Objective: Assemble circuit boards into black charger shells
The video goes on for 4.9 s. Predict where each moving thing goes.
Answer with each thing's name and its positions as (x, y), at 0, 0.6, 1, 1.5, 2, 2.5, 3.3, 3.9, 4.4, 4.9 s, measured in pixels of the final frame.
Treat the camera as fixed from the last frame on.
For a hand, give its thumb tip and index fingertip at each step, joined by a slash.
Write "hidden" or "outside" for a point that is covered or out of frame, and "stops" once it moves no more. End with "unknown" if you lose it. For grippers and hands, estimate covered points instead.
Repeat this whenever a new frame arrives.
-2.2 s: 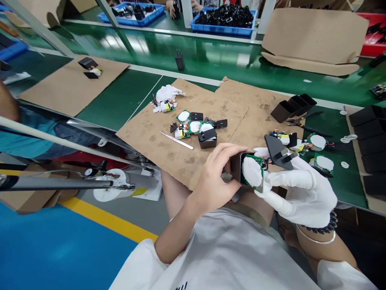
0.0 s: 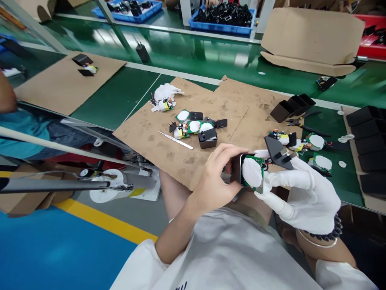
black charger shell: (237, 169) (234, 170) (233, 167) (231, 168) (231, 170) (233, 173) (246, 155) (254, 159) (254, 157) (252, 167)
circuit board with plug cover: (253, 172) (250, 173) (247, 171) (247, 173) (247, 176) (246, 178) (248, 152) (257, 156) (257, 155) (255, 168)
circuit board with plug cover: (325, 82) (325, 82) (325, 82) (325, 82) (325, 82) (325, 82) (325, 82) (247, 65) (251, 104) (251, 104)
left hand: (241, 175)/(251, 155) (238, 175)/(248, 155) (239, 172)/(245, 153) (237, 174)/(244, 153) (238, 174)/(244, 157) (241, 175)/(246, 157) (254, 163)/(244, 145) (260, 165)/(247, 148) (261, 163)/(247, 146) (253, 182)/(253, 157)
right hand: (257, 185)/(260, 186) (255, 185)/(255, 186) (253, 184)/(254, 187) (252, 182)/(255, 187) (251, 187)/(255, 192) (251, 187)/(253, 192) (272, 137)/(267, 126) (243, 65)/(246, 65) (277, 136)/(271, 134) (264, 162)/(255, 147)

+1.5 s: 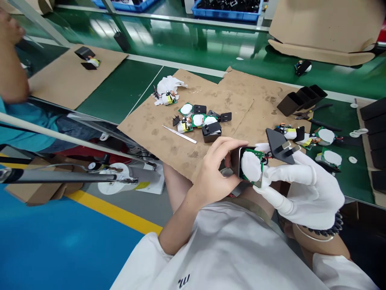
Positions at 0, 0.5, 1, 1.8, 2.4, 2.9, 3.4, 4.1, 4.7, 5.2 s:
black charger shell: (236, 161) (236, 164) (238, 166) (250, 150) (259, 153) (259, 152) (257, 162) (258, 191) (269, 153) (264, 152)
circuit board with plug cover: (253, 166) (253, 169) (252, 171) (253, 147) (262, 150) (262, 150) (260, 162) (262, 178) (279, 148) (271, 147)
circuit board with plug cover: (303, 68) (303, 68) (303, 68) (303, 68) (254, 55) (257, 97) stops
left hand: (243, 167)/(250, 146) (244, 168)/(251, 150) (246, 168)/(252, 150) (259, 157)/(249, 139) (265, 160)/(252, 143) (266, 157)/(252, 141) (257, 176)/(258, 152) unknown
right hand: (258, 176)/(262, 180) (257, 181)/(262, 185) (257, 181)/(259, 185) (279, 131)/(275, 119) (250, 55)/(253, 55) (285, 129)/(278, 127) (270, 156)/(261, 141) (279, 180)/(270, 162) (278, 150)/(289, 141) (271, 152)/(270, 147)

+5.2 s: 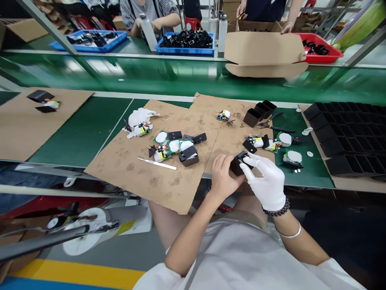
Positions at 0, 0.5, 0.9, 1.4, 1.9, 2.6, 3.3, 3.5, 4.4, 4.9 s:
black charger shell: (239, 164) (237, 162) (239, 158) (258, 149) (259, 156) (268, 136) (254, 85) (249, 78) (170, 84) (170, 84)
circuit board with plug cover: (244, 159) (239, 161) (240, 159) (257, 155) (250, 157) hidden hidden hidden hidden hidden
black charger shell: (251, 118) (251, 118) (251, 118) (251, 118) (251, 118) (251, 118) (251, 118) (251, 118) (233, 142) (226, 168)
left hand: (240, 171)/(236, 159) (236, 172)/(233, 161) (227, 169)/(225, 159) (225, 165)/(227, 160) (227, 166)/(229, 161) (224, 169)/(228, 165) (225, 176)/(230, 171) (226, 175)/(231, 172) (231, 169)/(216, 147) (235, 175)/(226, 159)
right hand: (244, 164)/(241, 159) (235, 168)/(235, 162) (241, 167)/(239, 162) (246, 165)/(246, 159) (247, 167)/(244, 161) (268, 137)/(252, 138) (258, 87)/(255, 85) (246, 73)/(248, 75) (238, 150)/(240, 151) (222, 121)/(217, 110)

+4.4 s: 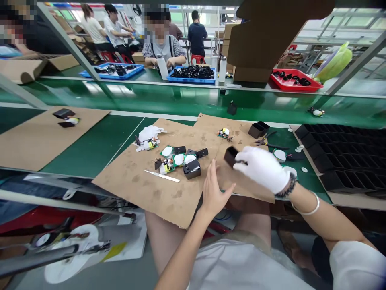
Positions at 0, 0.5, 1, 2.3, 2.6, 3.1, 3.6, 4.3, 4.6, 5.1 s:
black charger shell: (232, 157) (226, 182) (227, 181) (226, 182) (227, 180) (224, 181) (221, 189) (218, 200) stops
circuit board with plug cover: (224, 133) (221, 133) (224, 137) (228, 138) (228, 137) (240, 140) (254, 171) (235, 198) (233, 199) (230, 199)
left hand: (230, 182)/(217, 161) (235, 189)/(226, 173) (235, 189)/(227, 173) (235, 190)/(227, 175) (236, 188)/(227, 173) (236, 189)/(226, 172) (237, 195)/(224, 177) (232, 203)/(228, 181) stops
right hand: (237, 164)/(238, 165) (222, 138)/(217, 129) (227, 141)/(222, 136) (230, 146)/(226, 144) (227, 145)/(225, 142) (245, 132)/(231, 134) (263, 165)/(247, 154) (239, 215)/(244, 201) (237, 214)/(241, 199) (236, 212)/(236, 200)

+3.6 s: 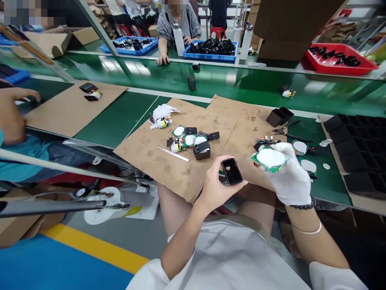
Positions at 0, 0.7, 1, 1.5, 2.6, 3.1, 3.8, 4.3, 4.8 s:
black charger shell: (230, 172) (228, 179) (227, 179) (227, 179) (227, 179) (226, 179) (232, 167) (238, 175) (243, 164)
circuit board with plug cover: (269, 159) (245, 182) (242, 183) (238, 181) hidden (240, 179) (236, 165) (240, 173) (246, 161)
left hand: (246, 180)/(235, 161) (240, 187)/(240, 164) (239, 186)/(239, 163) (238, 186)/(237, 164) (234, 185)/(237, 164) (243, 189)/(239, 164) (246, 174)/(237, 159) (246, 190)/(243, 167) (251, 171)/(244, 157)
right hand: (282, 153)/(264, 140) (246, 198)/(257, 184) (245, 197)/(253, 182) (245, 195)/(248, 182) unknown

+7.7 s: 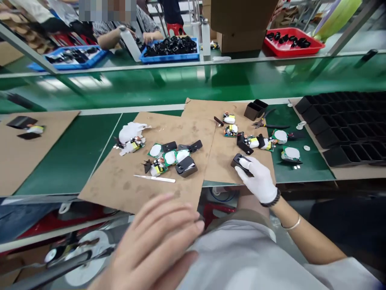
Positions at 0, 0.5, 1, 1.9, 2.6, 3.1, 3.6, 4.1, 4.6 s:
black charger shell: (241, 165) (241, 167) (245, 168) (236, 124) (258, 86) stops
row of black charger shells: (356, 155) (356, 155) (356, 155) (356, 155) (356, 155) (356, 155) (357, 155) (251, 101) (256, 110)
left hand: (188, 242)/(214, 226) (236, 174)/(235, 159) (226, 168)/(227, 158) (232, 170)/(233, 164) (234, 169)/(236, 166) (241, 184)/(240, 173) (237, 180)/(239, 172) (241, 180)/(243, 175) (250, 207)/(252, 191)
right hand: (240, 166)/(238, 160) (240, 166)/(240, 160) (242, 168)/(246, 163) (241, 119)/(242, 118) (263, 99)/(261, 95) (378, 154)/outside (350, 155)/(380, 144) (250, 100)/(259, 79) (256, 106)/(259, 96)

